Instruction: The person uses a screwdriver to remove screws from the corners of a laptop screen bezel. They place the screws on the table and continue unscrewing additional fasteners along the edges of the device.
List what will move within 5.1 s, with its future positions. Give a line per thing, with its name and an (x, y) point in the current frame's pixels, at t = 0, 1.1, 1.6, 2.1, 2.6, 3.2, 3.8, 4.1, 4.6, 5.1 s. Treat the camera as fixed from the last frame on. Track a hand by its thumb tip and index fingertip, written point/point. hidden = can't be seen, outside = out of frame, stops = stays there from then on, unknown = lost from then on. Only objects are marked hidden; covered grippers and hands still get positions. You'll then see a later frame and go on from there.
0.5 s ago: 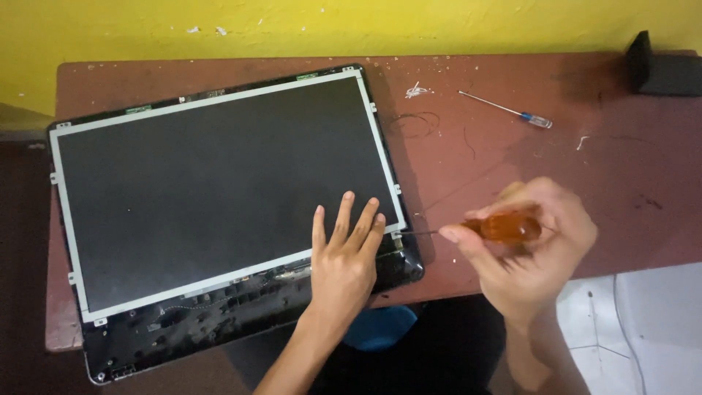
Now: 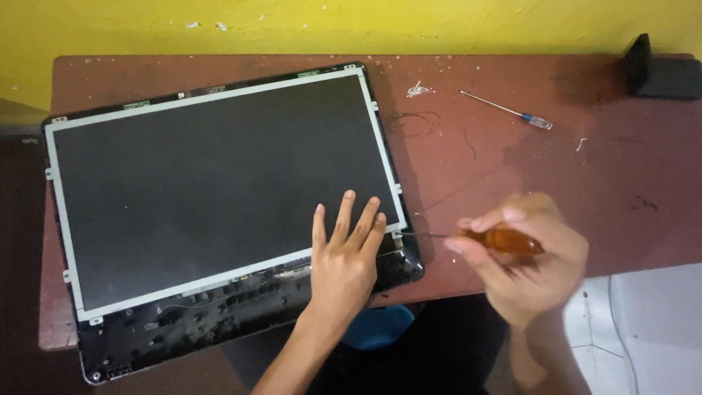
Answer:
orange-handled screwdriver: (480, 238) (484, 237) (475, 234) (475, 227) (474, 228) (470, 222) (472, 228) (474, 221) (471, 232) (473, 233)
left hand: (359, 232)/(380, 220) (375, 229)/(374, 213) (369, 226)/(378, 215) (372, 227)/(378, 216) (374, 227)/(379, 216) (370, 225)/(377, 215) (374, 228)/(378, 216) stops
right hand: (452, 244)/(508, 210) (481, 240)/(538, 209) (473, 238)/(527, 199) (473, 230)/(526, 186) (481, 233)/(527, 196) (481, 243)/(526, 184) (484, 243)/(516, 197) (478, 229)/(519, 188) (459, 238)/(502, 203) (462, 241)/(507, 198)

